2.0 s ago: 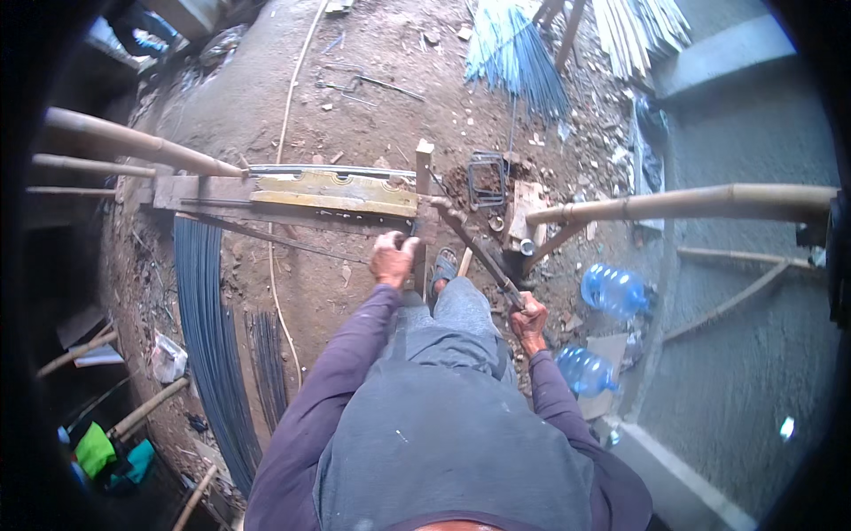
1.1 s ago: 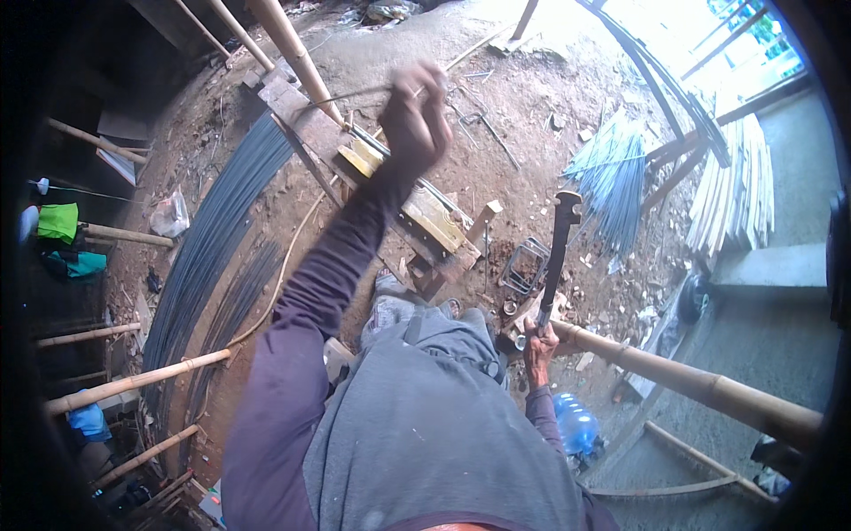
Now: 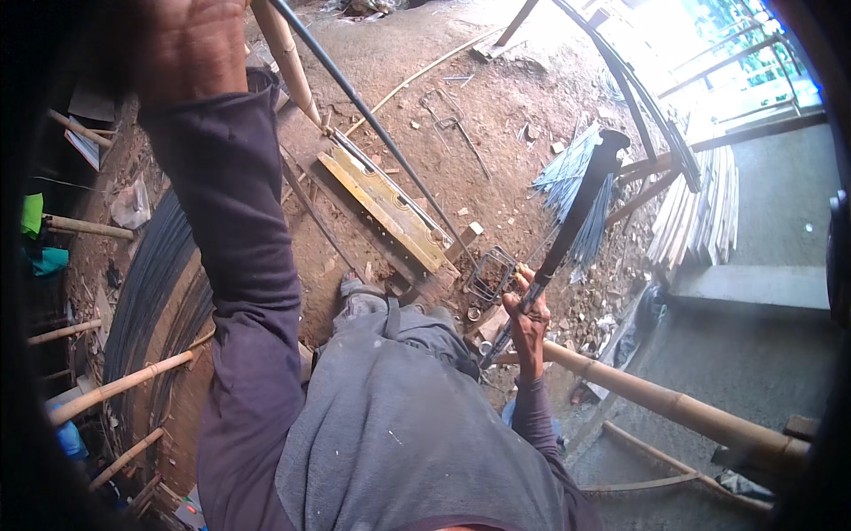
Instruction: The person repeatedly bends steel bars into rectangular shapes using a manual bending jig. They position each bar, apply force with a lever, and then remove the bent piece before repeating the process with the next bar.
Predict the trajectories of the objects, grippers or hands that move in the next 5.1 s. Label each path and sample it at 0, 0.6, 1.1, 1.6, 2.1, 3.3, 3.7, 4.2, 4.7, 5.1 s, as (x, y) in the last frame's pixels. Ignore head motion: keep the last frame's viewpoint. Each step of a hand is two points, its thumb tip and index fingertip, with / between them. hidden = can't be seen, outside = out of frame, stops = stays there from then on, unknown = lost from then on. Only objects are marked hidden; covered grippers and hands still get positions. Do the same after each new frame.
long metal bending lever: (558, 251) (520, 271) (502, 289) (485, 293) (480, 298) (521, 266) (510, 251) (507, 253) (506, 273) (505, 294)
thin steel bar with hooked end: (379, 133) (423, 219) (423, 264) (432, 279) (436, 284) (437, 287) (429, 284) (429, 284) (425, 285) (422, 280)
right hand: (506, 297)/(518, 274) (500, 320)/(499, 313) (492, 333)/(493, 334) (488, 340)/(495, 336) (489, 343)/(492, 333) (546, 259)/(550, 257) (534, 236)/(535, 235) (532, 237)/(532, 236) (551, 256)/(552, 253) (551, 290)/(552, 286)

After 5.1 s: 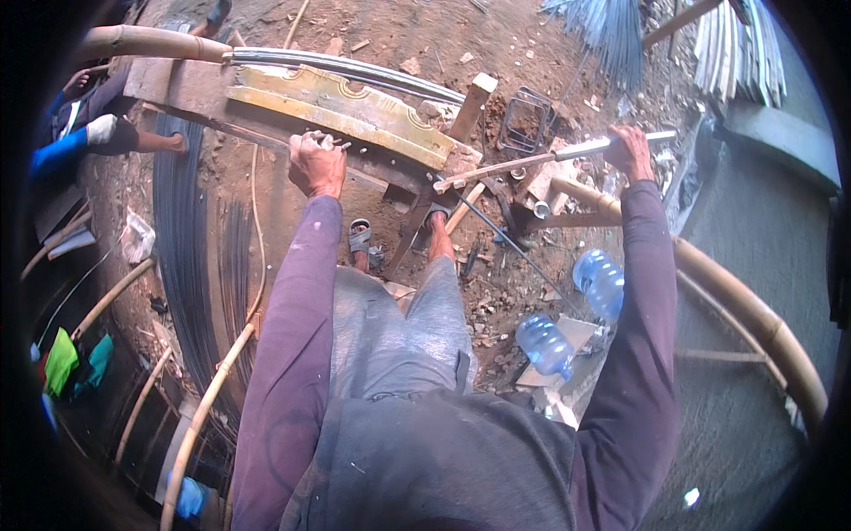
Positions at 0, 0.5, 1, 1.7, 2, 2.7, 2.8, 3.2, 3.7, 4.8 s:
long metal bending lever: (552, 157) (527, 230) (528, 217) (498, 247) (509, 244) (496, 240) (494, 241) (487, 297) (545, 355) (696, 331)
thin steel bar with hooked end: (432, 175) (440, 190) (445, 183) (429, 186) (431, 181) (428, 204) (418, 227) (369, 348) (340, 449) (358, 233)
left hand: (331, 140)/(319, 137) (335, 140)/(324, 132) (429, 327)/(428, 342) (357, 302)/(350, 310) (368, 310)/(361, 318) (347, 380)/(349, 370) (345, 397)/(349, 387) (348, 439)/(354, 439) (357, 456)/(368, 465) (489, 307)/(497, 313)
right hand: (613, 144)/(612, 139) (568, 277)/(571, 274) (578, 268)/(581, 262) (519, 299)/(521, 302) (528, 302)/(532, 302) (467, 305)/(473, 307) (455, 306)/(460, 315) (419, 340)/(423, 352) (422, 359)/(421, 360) (591, 377)/(587, 379)

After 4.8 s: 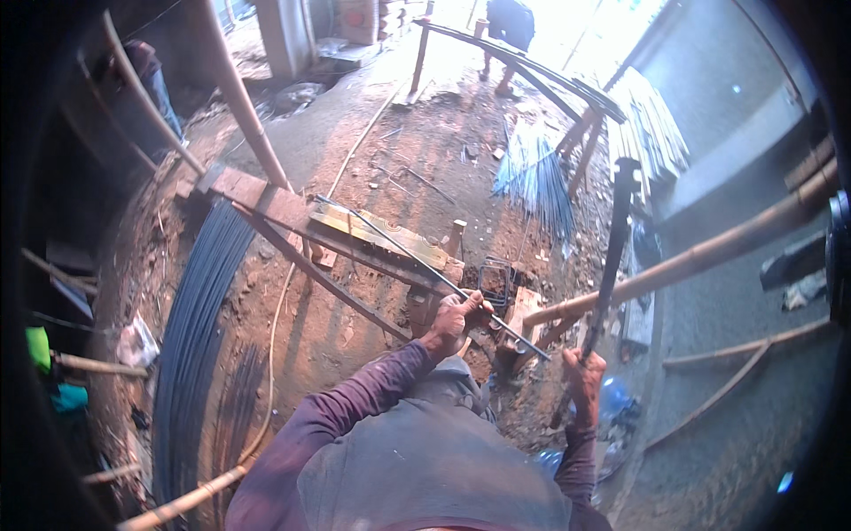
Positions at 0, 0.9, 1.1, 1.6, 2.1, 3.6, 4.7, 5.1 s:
long metal bending lever: (608, 279) (537, 259) (532, 273) (528, 272) (531, 274) (539, 252) (499, 245) (503, 253)
thin steel bar with hooked end: (412, 256) (422, 239) (427, 245) (419, 257) (421, 273) (419, 287) (424, 293) (422, 295)
left hand: (476, 293)/(482, 300) (516, 296)/(513, 307) (492, 288)/(483, 293) (356, 266)/(353, 282) (368, 289)/(367, 301) (383, 269)/(378, 267) stops
right hand: (567, 353)/(567, 361) (535, 314)/(531, 309) (531, 313)/(530, 316) (530, 312)/(533, 315) (534, 304)/(541, 315) (551, 289)/(553, 288) (516, 221)/(516, 219) (523, 229)/(523, 227)

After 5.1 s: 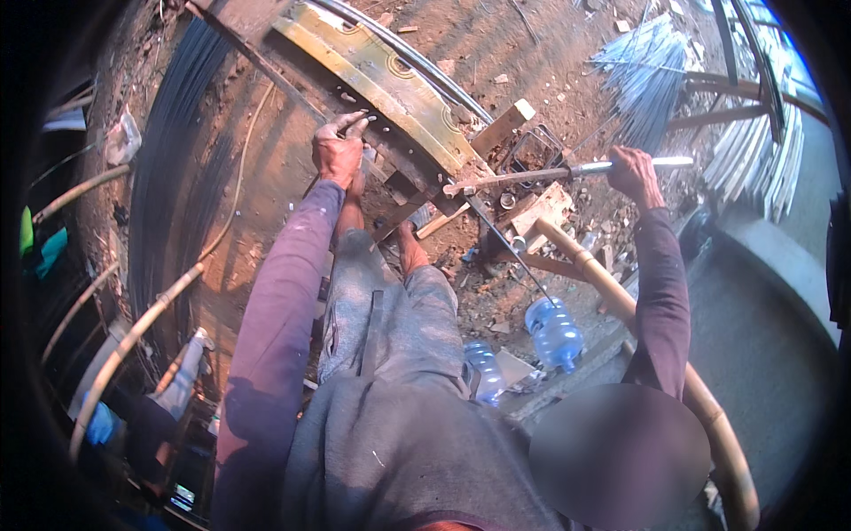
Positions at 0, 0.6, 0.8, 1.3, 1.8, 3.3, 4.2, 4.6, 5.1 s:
long metal bending lever: (569, 171) (554, 211) (533, 239) (494, 265) (490, 265) (446, 269) (432, 230) (449, 231) (448, 239)
thin steel bar with hooked end: (425, 159) (413, 159) (412, 158) (423, 139) (417, 150) (410, 139) stops
left hand: (363, 122)/(363, 113) (362, 119)/(360, 111) (367, 117)/(366, 109) (363, 117)/(362, 102) (362, 290)/(361, 306) (344, 285)/(344, 284) (332, 296)/(332, 264) (313, 284)/(319, 262) (276, 272)/(275, 265)
right hand: (617, 162)/(619, 161) (607, 225)/(609, 220) (577, 276)/(582, 271) (502, 331)/(508, 330) (508, 317)/(511, 326) (404, 327)/(408, 328) (433, 258)/(438, 261) (448, 270)/(447, 269) (398, 270)/(391, 272)

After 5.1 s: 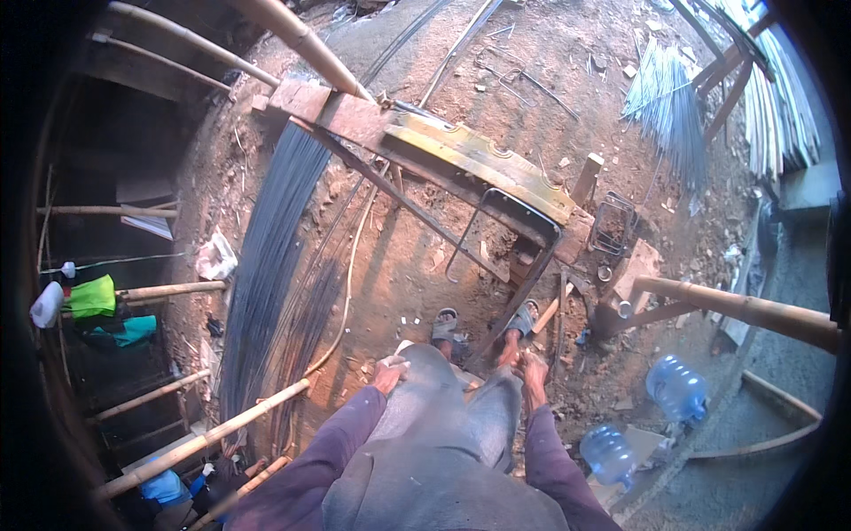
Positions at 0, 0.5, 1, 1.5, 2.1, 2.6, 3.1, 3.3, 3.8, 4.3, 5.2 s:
left hand: (407, 364)/(404, 361) (389, 390)/(388, 391) (442, 427)/(443, 427) (407, 332)/(405, 326) (420, 317)/(417, 311) (422, 240)/(423, 242) (455, 246)/(460, 250) (457, 245)/(461, 242) (453, 243)/(456, 245) (456, 201)/(462, 204) (481, 200)/(484, 201)
right hand: (527, 349)/(520, 353) (536, 400)/(534, 398) (528, 381)/(532, 382) (572, 404)/(569, 403) (550, 440)/(546, 440) (518, 344)/(518, 338) (484, 329)/(493, 327) (486, 328)/(487, 329) (476, 337)/(475, 338) (475, 330)/(470, 334) (489, 325)/(487, 334)

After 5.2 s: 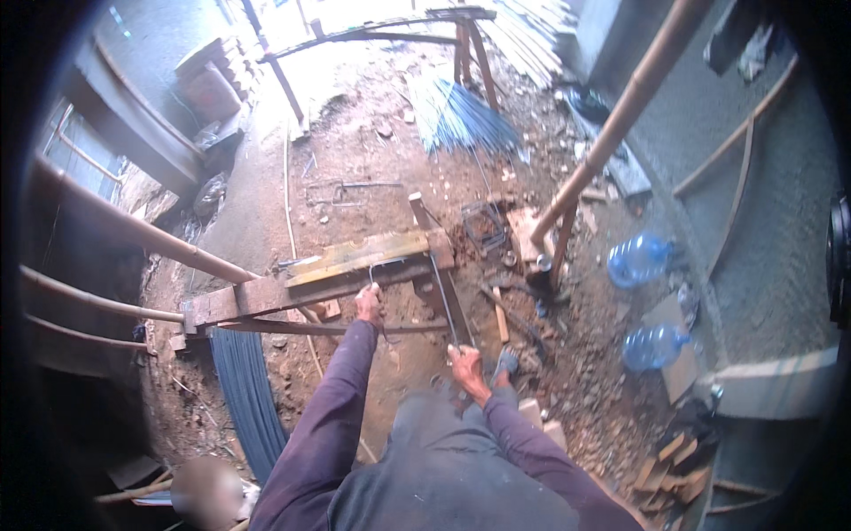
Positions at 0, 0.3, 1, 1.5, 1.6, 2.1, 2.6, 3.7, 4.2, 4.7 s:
thin steel bar with hooked end: (402, 258) (399, 258) (403, 259) (396, 257) (398, 258) (390, 206) (381, 270) (382, 276) (387, 272) (325, 308)
left hand: (375, 284)/(378, 283) (376, 282)/(380, 282) (381, 268)/(385, 263) (388, 266)/(394, 263) (389, 281)/(394, 275) (369, 268)/(371, 253) (350, 330)/(349, 322) (361, 293)/(371, 305) (352, 292)/(360, 306) (313, 315)/(320, 318)
right hand: (449, 349)/(455, 356) (454, 346)/(457, 352) (473, 299)/(465, 310) (493, 304)/(496, 309) (488, 327)/(492, 329) (485, 322)/(491, 310) (470, 259)/(472, 254) (459, 255)/(463, 254) (453, 255)/(455, 253) (533, 292)/(535, 293)

